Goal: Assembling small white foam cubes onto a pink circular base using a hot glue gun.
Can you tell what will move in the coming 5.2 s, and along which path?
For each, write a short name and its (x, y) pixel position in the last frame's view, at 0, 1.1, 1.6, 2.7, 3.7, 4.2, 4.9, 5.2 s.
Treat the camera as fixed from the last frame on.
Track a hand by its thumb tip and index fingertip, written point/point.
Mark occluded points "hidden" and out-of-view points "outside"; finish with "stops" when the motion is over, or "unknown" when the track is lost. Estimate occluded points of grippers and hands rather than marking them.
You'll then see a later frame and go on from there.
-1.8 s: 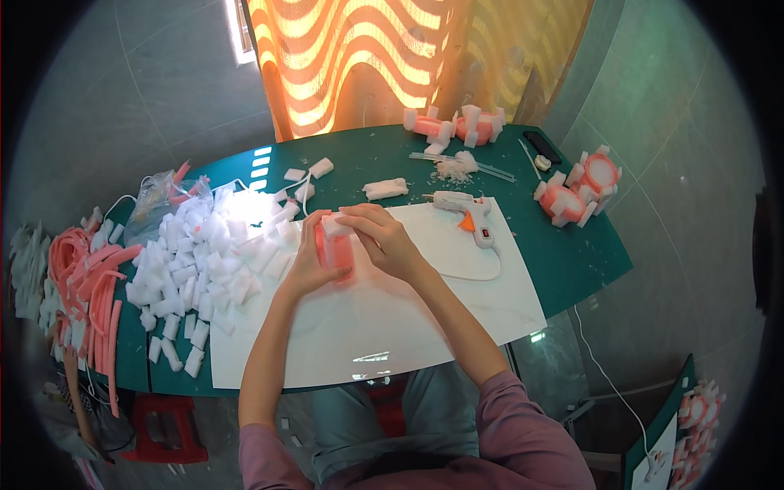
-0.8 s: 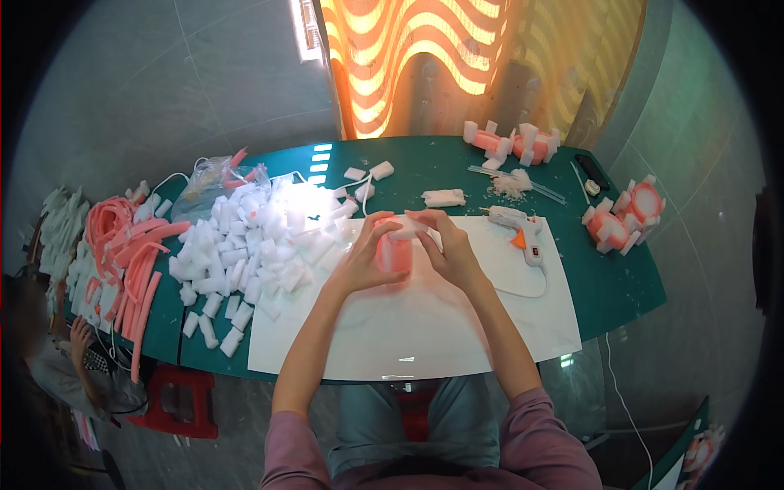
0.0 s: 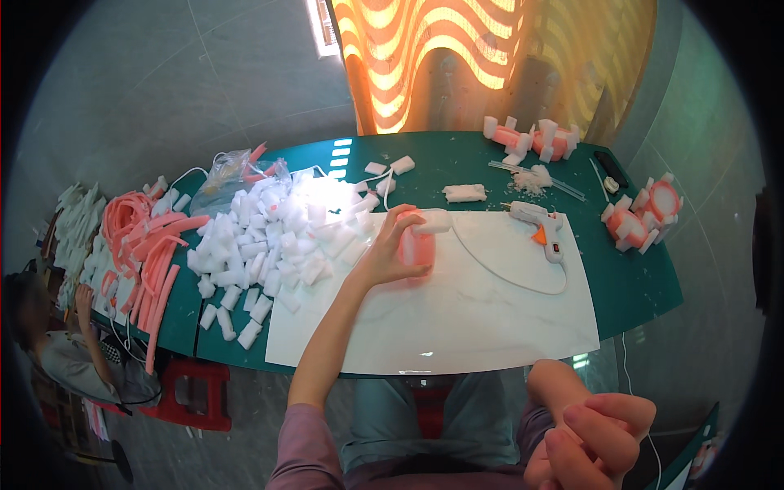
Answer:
pink circular foam base: (416, 249) (403, 251) (403, 245) (392, 233) (404, 237) stops
white hot glue gun: (541, 223) (541, 223) (541, 223) (541, 223) (541, 223) (541, 223) (528, 208) (479, 169)
small white foam block: (431, 222) (408, 223) (409, 217) (414, 260) (414, 270) stops
left hand: (420, 270)/(417, 223) (413, 270)/(405, 220) (413, 270)/(391, 206) (388, 238)/(373, 209) (406, 258)/(388, 226) (401, 254)/(382, 230) (407, 253)/(385, 227) (408, 255)/(386, 229)
right hand: (520, 474)/outside (426, 232)/(413, 222) (432, 228)/(420, 220) (417, 257)/(418, 250) (433, 239)/(424, 213) (467, 220)/(477, 203) (519, 224)/(547, 219) (474, 207)/(506, 181)

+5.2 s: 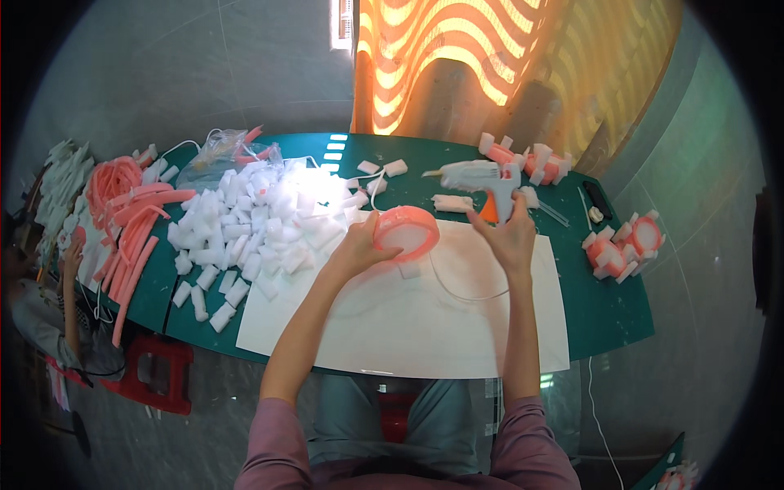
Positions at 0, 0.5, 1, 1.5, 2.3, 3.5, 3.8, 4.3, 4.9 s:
pink circular foam base: (405, 234) (405, 234) (404, 234) (405, 234) hidden (409, 229) (420, 227) (426, 225) (428, 225)
white hot glue gun: (488, 181) (467, 198) (473, 199) (469, 200) (481, 198) (518, 237) (512, 251) stops
right hand: (475, 217)/(509, 198) (472, 235)/(494, 198) (476, 236)/(498, 198) (471, 235)/(495, 195) (477, 232)/(503, 195) (521, 251)/(534, 251) (505, 231)/(517, 214) (308, 218)/(303, 210) (298, 206)/(278, 190)

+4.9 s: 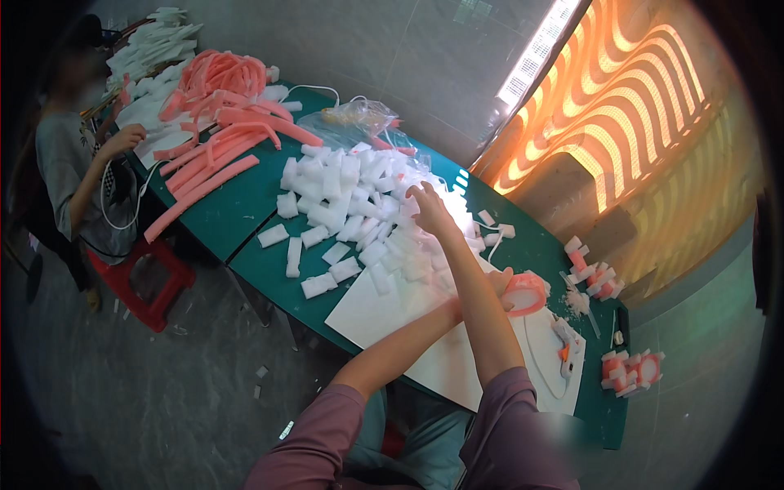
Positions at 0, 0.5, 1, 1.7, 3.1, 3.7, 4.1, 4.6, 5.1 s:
small white foam block: hidden hidden (422, 194) (427, 191) (544, 295) (538, 295) stops
left hand: (511, 308)/(502, 282) (509, 309)/(502, 279) (516, 292)/(517, 283) (506, 309)/(508, 278) stops
right hand: (415, 218)/(406, 193) (413, 237)/(397, 200) (418, 202)/(424, 174) (418, 196)/(422, 180) (538, 315)/(552, 293) (535, 315)/(544, 293) stops

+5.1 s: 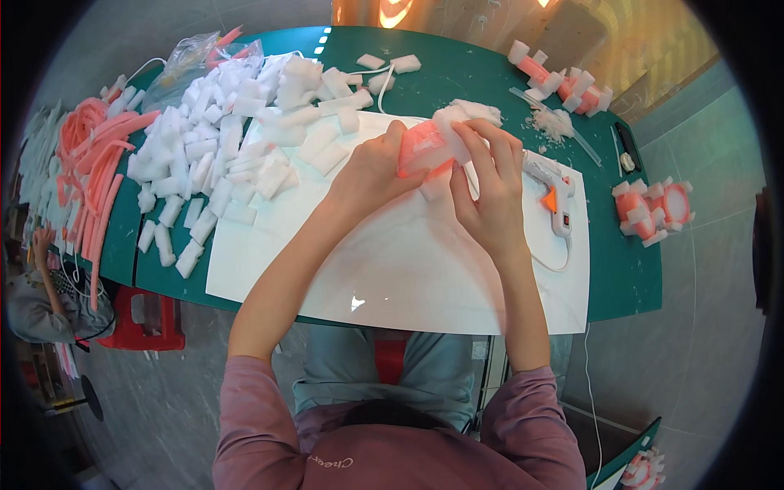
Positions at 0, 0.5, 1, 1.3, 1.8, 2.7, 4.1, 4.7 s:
pink circular foam base: (425, 149) (422, 151) (419, 150) (418, 149) (420, 151) (417, 152) (411, 163) (428, 153)
left hand: (427, 176)/(401, 147) (425, 176)/(402, 143) (424, 174)/(398, 140) (424, 173)/(399, 140) (424, 175)/(403, 143) (419, 174)/(401, 140) (428, 159)/(424, 83) (438, 160)/(448, 109)
right hand: (461, 168)/(459, 128) (456, 171)/(459, 124) (450, 177)/(450, 128) (448, 177)/(449, 128) (455, 177)/(451, 132) (461, 175)/(453, 126) (470, 160)/(478, 109) (474, 162)/(483, 99)

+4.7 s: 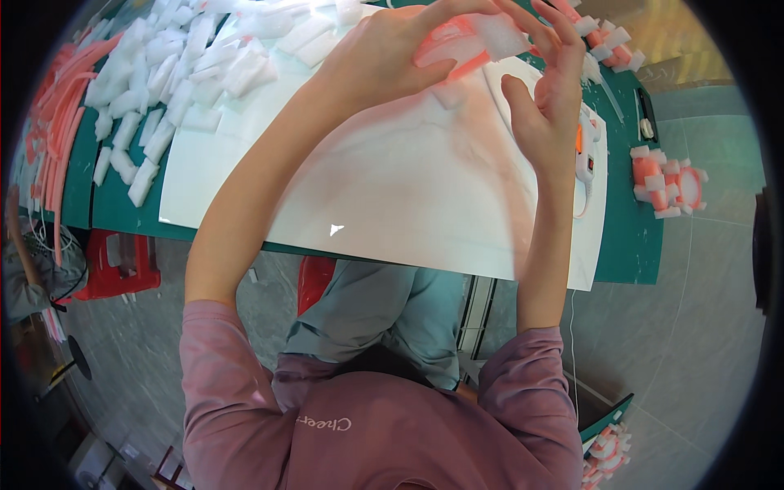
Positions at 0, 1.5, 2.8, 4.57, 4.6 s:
pink circular foam base: (453, 49) (461, 51) (479, 45) (451, 50) (451, 50)
small white foam block: (500, 34) (505, 29) (521, 31) (469, 39) (469, 39)
left hand: (465, 59)/(489, 3) (473, 47)/(487, 7) (471, 55)/(505, 12) (435, 71)/(457, 13) (436, 72)/(458, 13)
right hand: (513, 70)/(537, 0) (427, 415)/(447, 416) (463, 462)/(467, 451) (548, 48)/(533, 6) (531, 41)/(515, 3)

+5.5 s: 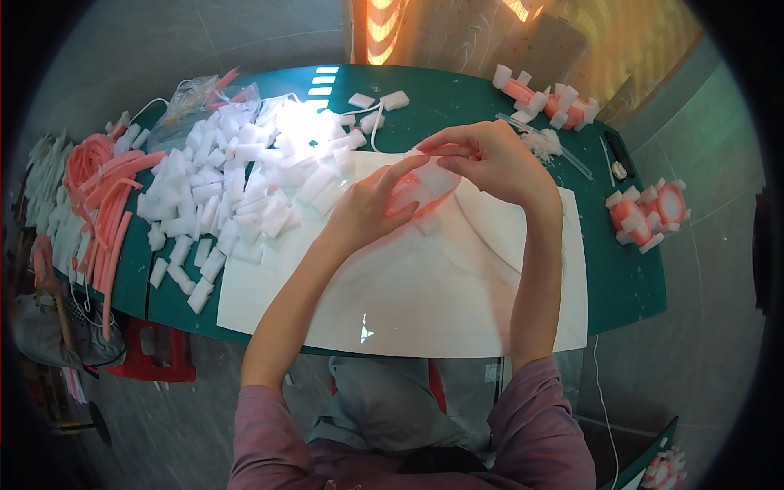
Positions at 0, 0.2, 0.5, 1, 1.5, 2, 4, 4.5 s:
right hand: (443, 164)/(427, 150) (446, 166)/(429, 149) (441, 163)/(432, 142) (432, 159)/(427, 149) (439, 177)/(424, 143) (440, 174)/(425, 148) (426, 237)/(417, 215) (429, 241)/(419, 220)

